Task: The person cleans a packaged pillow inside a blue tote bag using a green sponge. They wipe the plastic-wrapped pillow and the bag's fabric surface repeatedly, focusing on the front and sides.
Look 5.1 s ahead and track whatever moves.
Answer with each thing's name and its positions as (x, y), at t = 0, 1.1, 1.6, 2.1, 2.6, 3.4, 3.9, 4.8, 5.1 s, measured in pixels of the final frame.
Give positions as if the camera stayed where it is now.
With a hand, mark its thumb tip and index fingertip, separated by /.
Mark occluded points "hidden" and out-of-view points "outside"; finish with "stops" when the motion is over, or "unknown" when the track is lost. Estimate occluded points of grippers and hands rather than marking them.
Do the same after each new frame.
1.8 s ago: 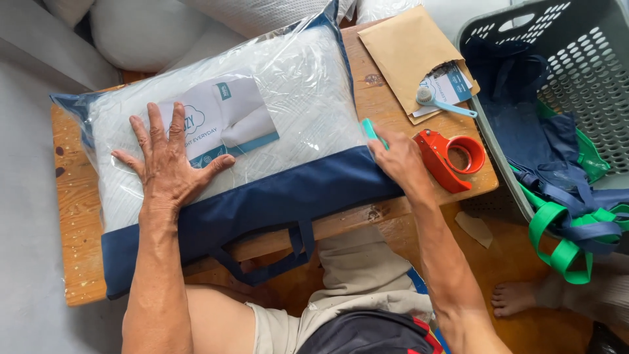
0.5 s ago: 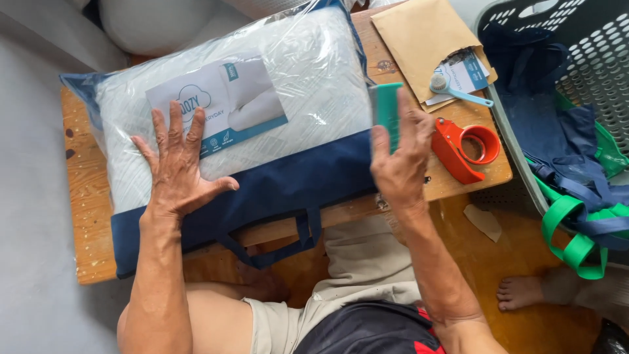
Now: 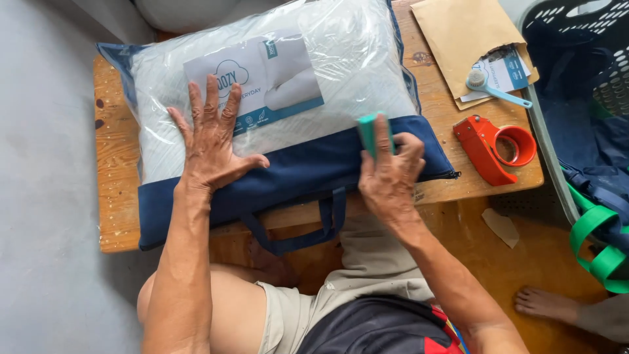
green scrubbing sponge brush: (374, 136) (316, 131) (422, 126) (445, 129) (421, 151) (301, 175) (327, 156) (442, 155) (364, 171)
left hand: (276, 167)/(238, 85) (292, 173)/(258, 85) (298, 179)/(262, 92) (300, 180)/(264, 95) (300, 177)/(266, 92) (266, 196)/(280, 202) (256, 191)/(259, 195) (252, 194)/(255, 201) (308, 212)/(298, 211)
right hand: (367, 153)/(376, 117) (307, 151)/(299, 123) (417, 126)/(443, 90) (447, 127)/(458, 98) (426, 154)/(422, 134) (294, 189)/(317, 142) (330, 172)/(338, 139) (432, 168)/(461, 143) (356, 186)/(386, 136)

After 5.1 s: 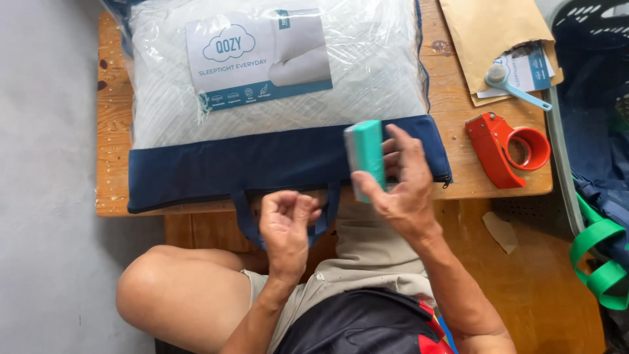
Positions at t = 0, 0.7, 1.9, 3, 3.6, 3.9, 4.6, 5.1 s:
green scrubbing sponge brush: (367, 159) (308, 76) (139, 117) (266, 127) (315, 161) (190, 172) (138, 180) (151, 136)
left hand: (305, 196)/(295, 195) (315, 88)/(306, 57) (147, 119)/(118, 113) (286, 138)/(255, 117) (317, 169)/(308, 160) (207, 173)/(168, 174) (150, 181)/(117, 186) (162, 140)/(130, 134)
right hand: (356, 174)/(394, 125) (340, 46)/(335, 19) (332, 56)/(325, 33) (336, 55)/(331, 31) (340, 54)/(332, 32) (340, 52)/(331, 29) (336, 57)/(327, 34) (331, 63)/(323, 40)

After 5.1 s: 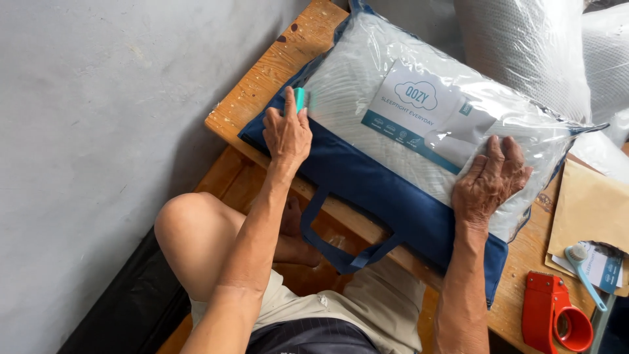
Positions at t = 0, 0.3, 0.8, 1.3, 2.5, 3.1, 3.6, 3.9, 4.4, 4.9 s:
green scrubbing sponge brush: (300, 101) (262, 108) (282, 121) (366, 158) (325, 57) (464, 68) (342, 41) outside (364, 15) (469, 60)
left hand: (305, 110)/(287, 88) (267, 117)/(255, 99) (292, 131)/(270, 107) (377, 173)/(358, 147) (329, 66)/(322, 48) (456, 84)/(469, 48) (344, 43)/(333, 34) outside (361, 20)/(356, 11) (459, 66)/(457, 57)

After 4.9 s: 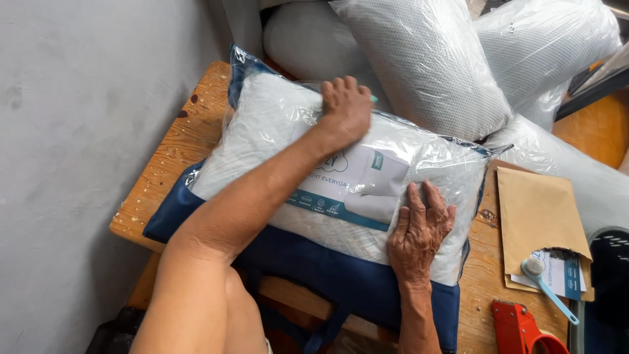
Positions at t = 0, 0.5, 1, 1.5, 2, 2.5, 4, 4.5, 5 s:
green scrubbing sponge brush: (370, 99) (212, 54) (347, 94) (494, 137) (263, 73) (208, 58) (223, 138) (177, 248) (241, 285)
left hand: (361, 108)/(359, 97) (208, 61)/(204, 58) (399, 110)/(388, 109) (493, 143)/(489, 136) (263, 80)/(257, 57) (207, 54)/(197, 42) (225, 147)/(237, 123) (175, 267)/(180, 233) (243, 297)/(226, 261)
right hand: (407, 207)/(411, 186) (407, 206)/(411, 185) (409, 207)/(417, 183) (409, 206)/(416, 186) (408, 204)/(411, 183) (407, 203)/(410, 183) (409, 203)/(411, 183) (410, 204)/(409, 184) (248, 307)/(231, 260)

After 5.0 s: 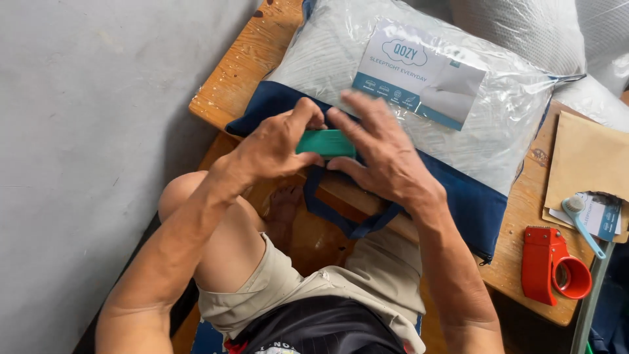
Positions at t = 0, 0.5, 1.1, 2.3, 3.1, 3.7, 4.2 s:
green scrubbing sponge brush: (326, 145) (276, 80) (238, 117) (348, 175) (389, 203) (379, 214) (402, 220)
packaged pillow in clear and navy tote bag: (398, 110) (415, 110) (409, 111) (391, 106) stops
left hand: (320, 163)/(316, 123) (233, 104)/(232, 115) (220, 102)/(233, 108) (234, 100)/(251, 111) (296, 129)/(311, 143) (350, 195)/(349, 185) (316, 190)/(316, 185)
right hand: (329, 164)/(330, 111) (277, 99)/(289, 65) (239, 133)/(252, 111) (349, 191)/(345, 169) (388, 218)/(392, 195) (378, 232)/(388, 206) (398, 235)/(411, 214)

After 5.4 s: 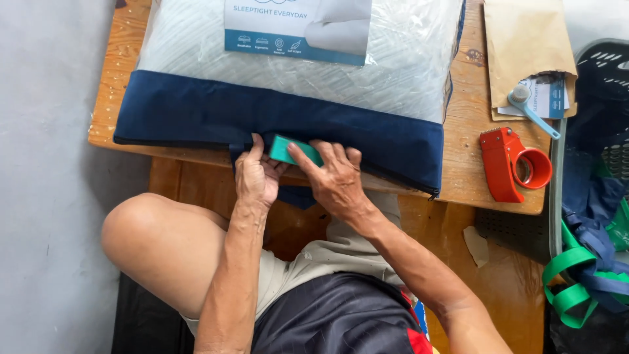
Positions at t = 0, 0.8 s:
green scrubbing sponge brush: (295, 152) (380, 168)
left hand: (259, 133)/(268, 146) (315, 133)/(333, 146)
right hand: (306, 164)/(291, 148) (380, 180)/(377, 164)

